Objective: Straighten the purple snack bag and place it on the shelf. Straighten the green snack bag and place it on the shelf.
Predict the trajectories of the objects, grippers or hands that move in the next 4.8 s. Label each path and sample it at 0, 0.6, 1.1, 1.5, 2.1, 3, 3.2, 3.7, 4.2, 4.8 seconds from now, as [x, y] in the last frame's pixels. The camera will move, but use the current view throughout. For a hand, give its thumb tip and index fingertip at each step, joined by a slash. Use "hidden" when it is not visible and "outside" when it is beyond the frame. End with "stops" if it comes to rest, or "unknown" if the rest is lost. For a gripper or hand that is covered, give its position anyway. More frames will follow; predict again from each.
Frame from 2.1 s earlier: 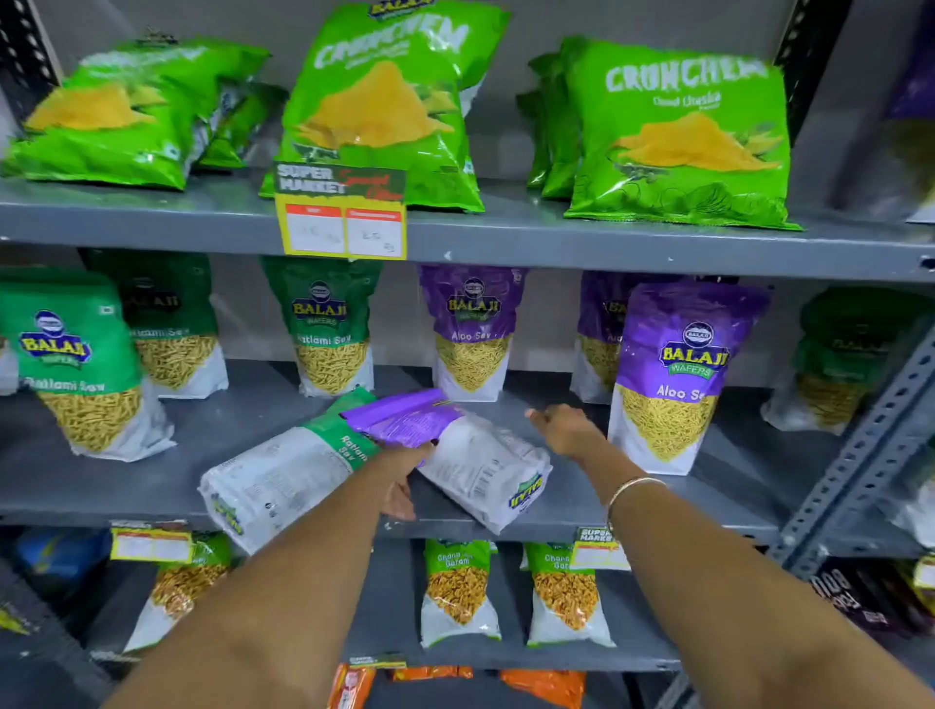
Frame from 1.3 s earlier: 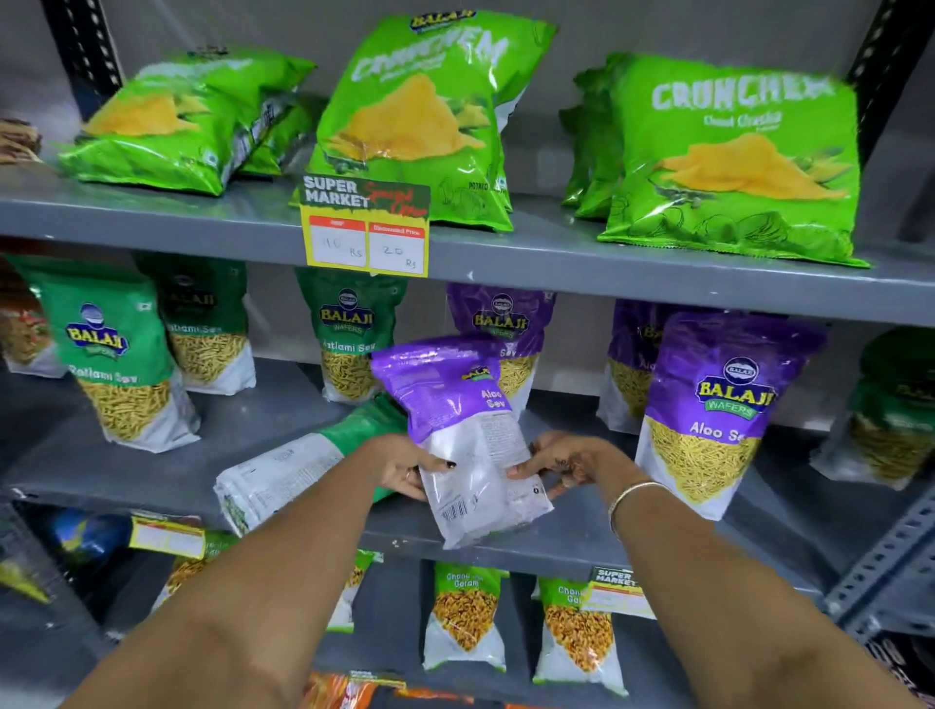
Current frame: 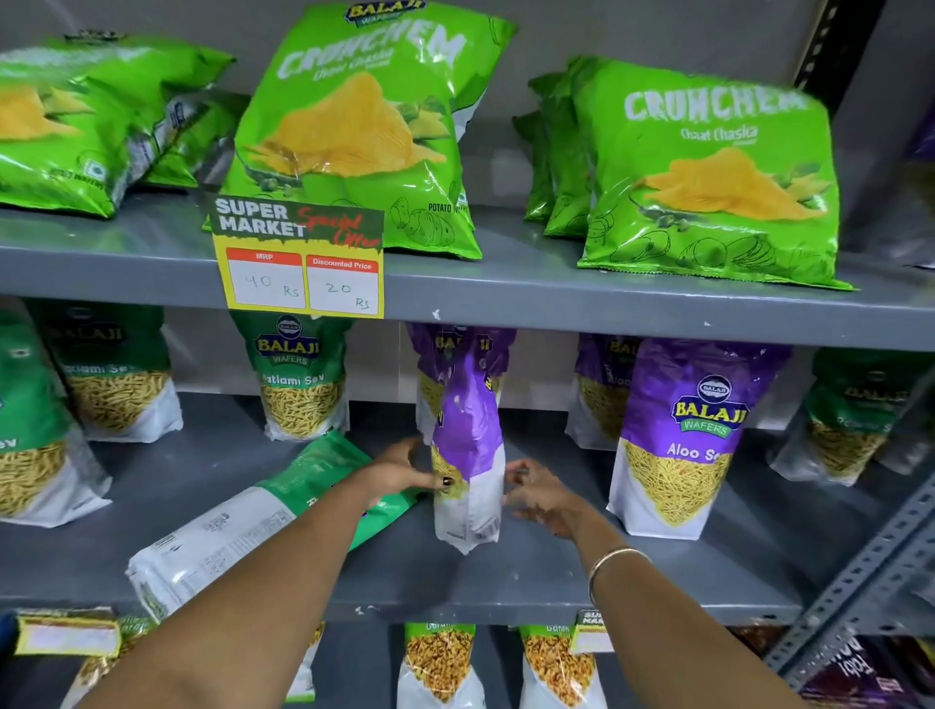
purple Aloo Sev snack bag: [467, 446] [477, 436] [476, 430] [491, 430] stops
green Ratlami Sev snack bag: [266, 519] [266, 519] [266, 519] [296, 533] [259, 546] [259, 417] [260, 419] [247, 439] [254, 429] [261, 419]
left hand: [446, 490]/[431, 445] [444, 492]/[424, 455] [443, 486]/[428, 461] [316, 458]/[309, 443] [224, 532]/[200, 541] [221, 481]/[213, 439] [205, 487]/[216, 448] [210, 494]/[222, 439] [238, 491]/[236, 429] [246, 483]/[231, 454]
right hand: [496, 505]/[500, 474] [494, 502]/[495, 464] [491, 506]/[493, 460] [469, 530]/[500, 556] [274, 542]/[271, 548] [262, 456]/[295, 422] [261, 449]/[319, 432] [258, 496]/[277, 460] [244, 513]/[283, 455] [266, 484]/[278, 437]

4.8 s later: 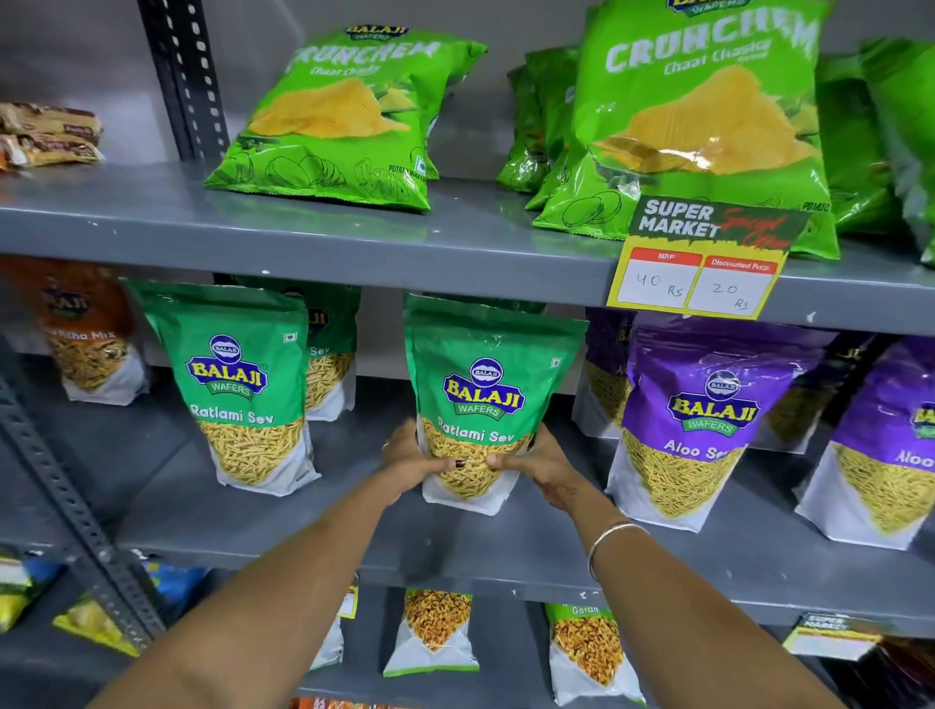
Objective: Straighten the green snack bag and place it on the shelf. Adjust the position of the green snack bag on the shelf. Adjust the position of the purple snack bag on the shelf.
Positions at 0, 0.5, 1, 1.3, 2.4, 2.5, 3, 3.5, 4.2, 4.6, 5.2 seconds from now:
green Ratlami Sev snack bag: [481, 406] [483, 405] [483, 405] [483, 405] [483, 405] [483, 405] [481, 401] [474, 440] [472, 448] [473, 448] [440, 451]
green Ratlami Sev snack bag: [237, 387] [237, 387] [251, 385] [239, 409] [201, 433] stops
left hand: [458, 466]/[429, 437] [319, 464]/[302, 489] [237, 463]/[225, 440] [215, 493]/[205, 468] [261, 550]/[234, 573] [327, 528]/[322, 537] [451, 481]/[428, 451] [436, 515]/[411, 483] [436, 521]/[408, 486] [434, 536]/[400, 494] [626, 524]/[580, 485]
right hand: [490, 469]/[491, 424] [438, 499]/[462, 513] [244, 461]/[280, 433] [231, 487]/[276, 455] [382, 505]/[405, 517] [439, 504]/[458, 510] [486, 476]/[509, 445] [488, 512]/[519, 470] [484, 520]/[517, 475] [484, 521]/[523, 480] [679, 507]/[716, 496]

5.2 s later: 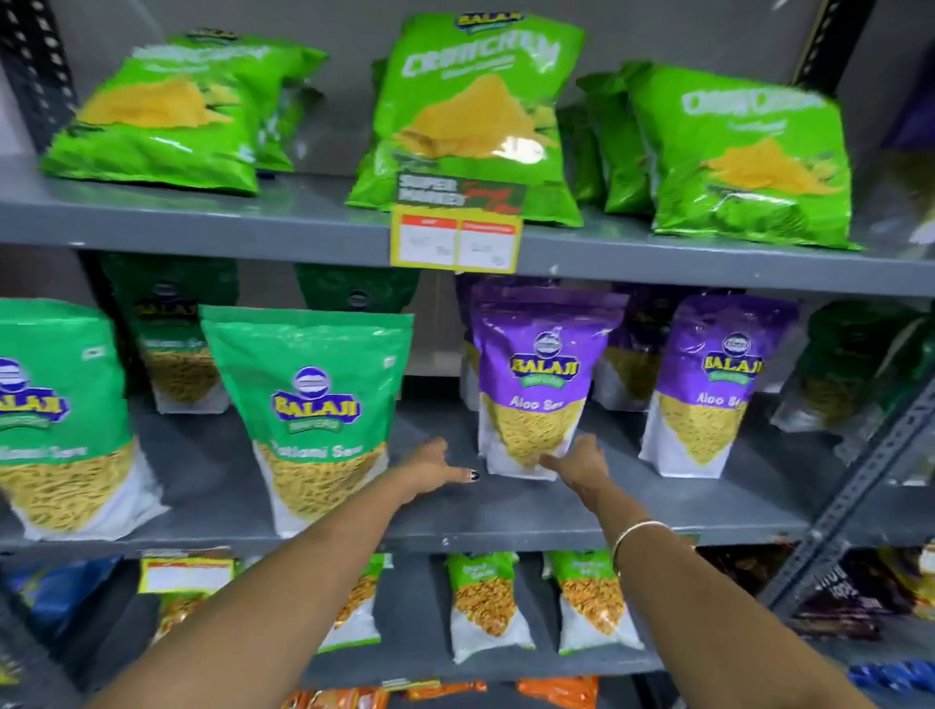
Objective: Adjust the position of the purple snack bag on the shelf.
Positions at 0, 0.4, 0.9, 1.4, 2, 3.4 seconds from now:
purple Aloo Sev snack bag: [538, 386] [535, 390] [546, 419] stops
purple Aloo Sev snack bag: [716, 384] [716, 384] [716, 384] [716, 384] [716, 384] [731, 418]
left hand: [478, 471]/[447, 446] [507, 457]/[494, 430] [519, 494]/[494, 469] [524, 490]/[495, 468] [646, 513]/[631, 518] [720, 491]/[680, 470]
right hand: [530, 455]/[567, 445] [551, 458]/[547, 431] [565, 489]/[563, 462] [563, 491]/[564, 464] [694, 472]/[713, 457] [763, 489]/[751, 462]

